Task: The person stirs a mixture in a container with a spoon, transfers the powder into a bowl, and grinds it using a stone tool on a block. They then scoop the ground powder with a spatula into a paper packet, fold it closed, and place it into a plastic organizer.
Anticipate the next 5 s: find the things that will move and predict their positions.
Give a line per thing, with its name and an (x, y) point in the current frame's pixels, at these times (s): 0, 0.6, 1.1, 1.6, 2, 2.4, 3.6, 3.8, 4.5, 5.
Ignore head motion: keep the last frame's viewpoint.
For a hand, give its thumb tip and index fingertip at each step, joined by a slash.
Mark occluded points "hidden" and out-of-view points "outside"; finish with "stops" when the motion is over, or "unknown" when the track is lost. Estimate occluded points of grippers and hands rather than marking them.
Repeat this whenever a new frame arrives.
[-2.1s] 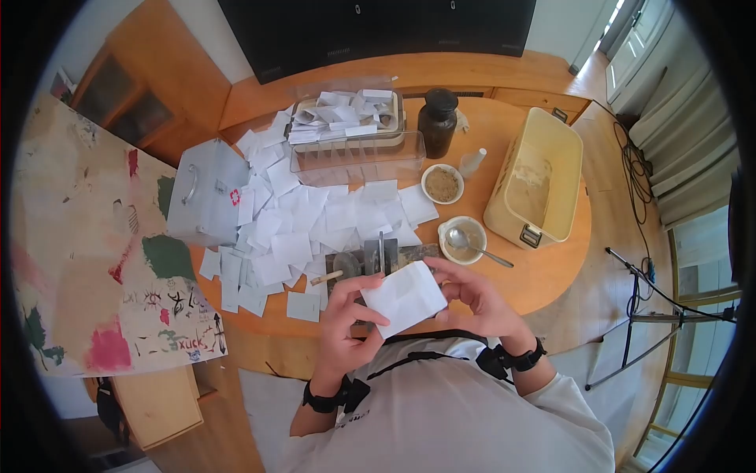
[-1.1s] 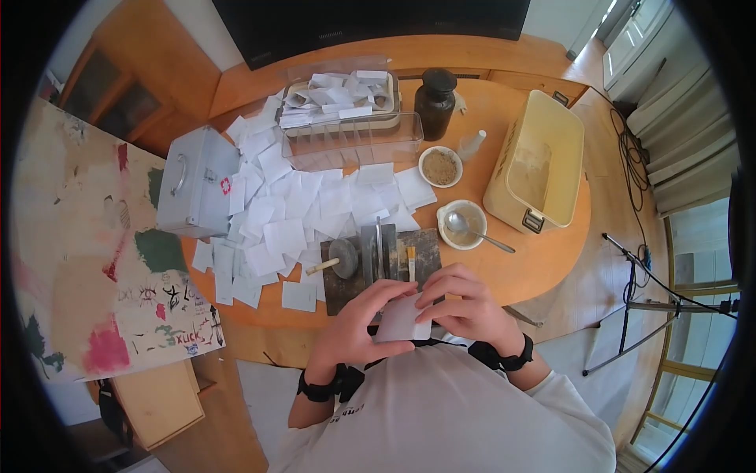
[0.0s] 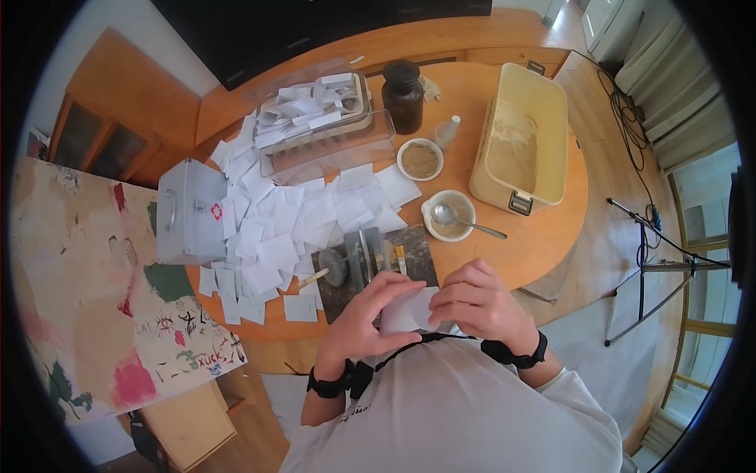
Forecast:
white paper packet: (409, 311) (381, 323) (380, 330) (378, 318) (394, 314) (411, 310) (382, 324) (362, 315) (295, 276) (265, 237)
metal spoon: (465, 222) (465, 222) (465, 222) (465, 222) (465, 222) (468, 223) (477, 221) (477, 222) (537, 145) (514, 137)
left hand: (420, 340)/(422, 286) (396, 347)/(389, 296) (396, 356)/(389, 299) (390, 343)/(383, 292) (405, 342)/(397, 289) (421, 337)/(417, 284) (393, 347)/(387, 301) (374, 339)/(360, 292) (309, 294)/(287, 257) (272, 247)/(259, 222)
right hand: (451, 313)/(438, 316) (406, 335)/(401, 326) (400, 346)/(394, 330) (418, 332)/(414, 315) (495, 254)/(495, 257) (495, 235)/(493, 251) (495, 244)/(495, 242) (502, 241)/(497, 245) (554, 134)/(560, 146) (525, 125)/(535, 129)

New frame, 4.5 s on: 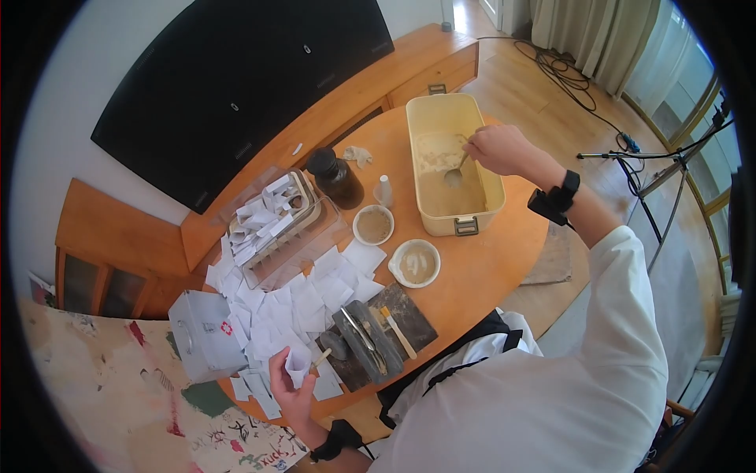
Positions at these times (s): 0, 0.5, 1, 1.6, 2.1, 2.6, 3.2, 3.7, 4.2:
white paper packet: (298, 363) (269, 339) (276, 330) hidden hidden hidden hidden hidden hidden
metal spoon: (461, 164) (442, 165) (439, 164) (452, 182) (460, 178) (477, 168) (472, 177) (460, 217) (437, 260)
left hand: (313, 374)/(287, 350) (278, 345)/(261, 328) (289, 334)/(266, 317) (268, 354)/(242, 339) (274, 372)/(252, 360) (282, 376)/(271, 367) (282, 384)/(272, 376) stops
right hand: (469, 147)/(483, 152) (446, 150)/(457, 147) (444, 149)/(450, 144) (464, 153)/(461, 152) (472, 151)/(476, 152) (500, 146)/(502, 146) (499, 161)/(506, 168) (489, 198)/(493, 205) (467, 241)/(475, 246)

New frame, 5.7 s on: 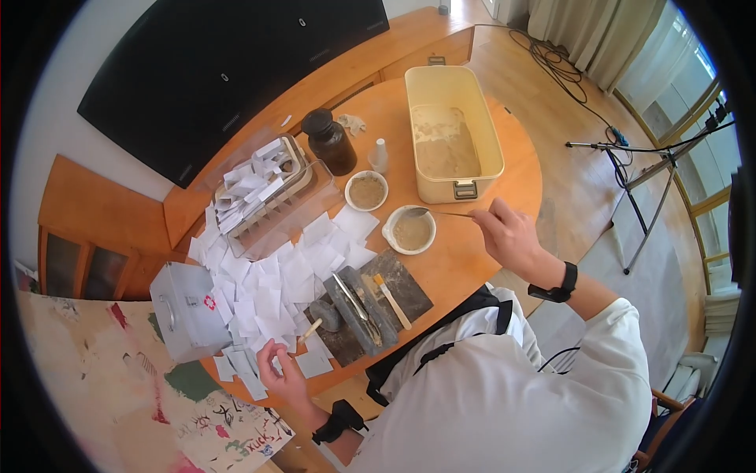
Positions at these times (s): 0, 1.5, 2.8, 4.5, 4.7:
metal spoon: (439, 213) (457, 159) (463, 155) (473, 149) (474, 154)
left hand: (279, 350)/(272, 341) (302, 342)/(299, 338) (312, 342)/(305, 340) stops
right hand: (481, 222)/(476, 215) (457, 140)/(462, 137) (498, 142)/(503, 151) (505, 139)/(510, 144) (506, 143)/(511, 153)

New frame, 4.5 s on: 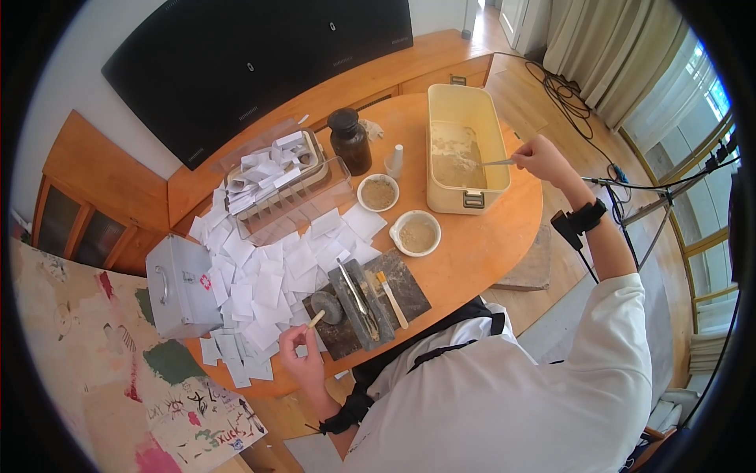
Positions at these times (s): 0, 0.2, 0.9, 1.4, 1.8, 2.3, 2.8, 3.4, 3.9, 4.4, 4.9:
metal spoon: (484, 164) (484, 169) (461, 203) (443, 231) (438, 229) (439, 227) (460, 202) (471, 141) (456, 152) (461, 164) (475, 153)
right hand: (514, 158)/(518, 163) (515, 161)/(518, 171) (498, 195)/(501, 204) (476, 226)/(479, 236) (467, 230)/(466, 231) (474, 238)/(468, 233) (505, 217)/(501, 210) (494, 129)/(492, 129) (473, 138)/(474, 135) (472, 150)/(476, 151) (500, 140)/(505, 148)

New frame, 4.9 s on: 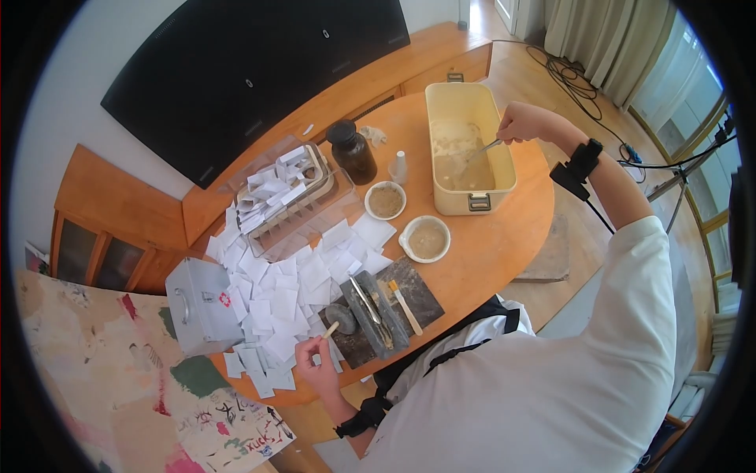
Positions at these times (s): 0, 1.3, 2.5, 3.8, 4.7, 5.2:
metal spoon: (477, 153) (489, 172) (484, 171) (444, 234) (443, 228) (448, 225)
right hand: (501, 137)/(508, 144) (519, 159)/(522, 168) (517, 157)/(522, 167) (474, 236)/(475, 236) (472, 237)/(469, 235) (486, 232)/(482, 228)

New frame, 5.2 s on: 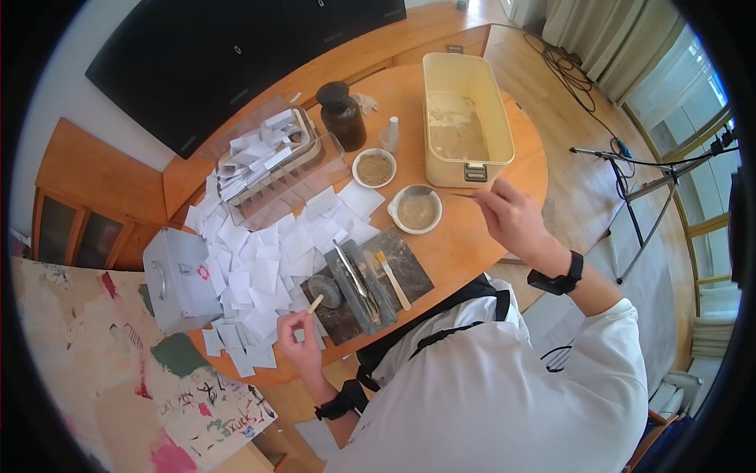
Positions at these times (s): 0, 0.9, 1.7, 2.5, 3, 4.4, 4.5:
metal spoon: (444, 193) (461, 134) (471, 132) (473, 142) (452, 188) (463, 149) (476, 118)
right hand: (484, 202)/(481, 198) (484, 114)/(479, 109) (498, 113)/(505, 121) (515, 131)/(519, 141) (487, 174)/(494, 184) (507, 155)/(505, 154) (514, 124)/(513, 125)

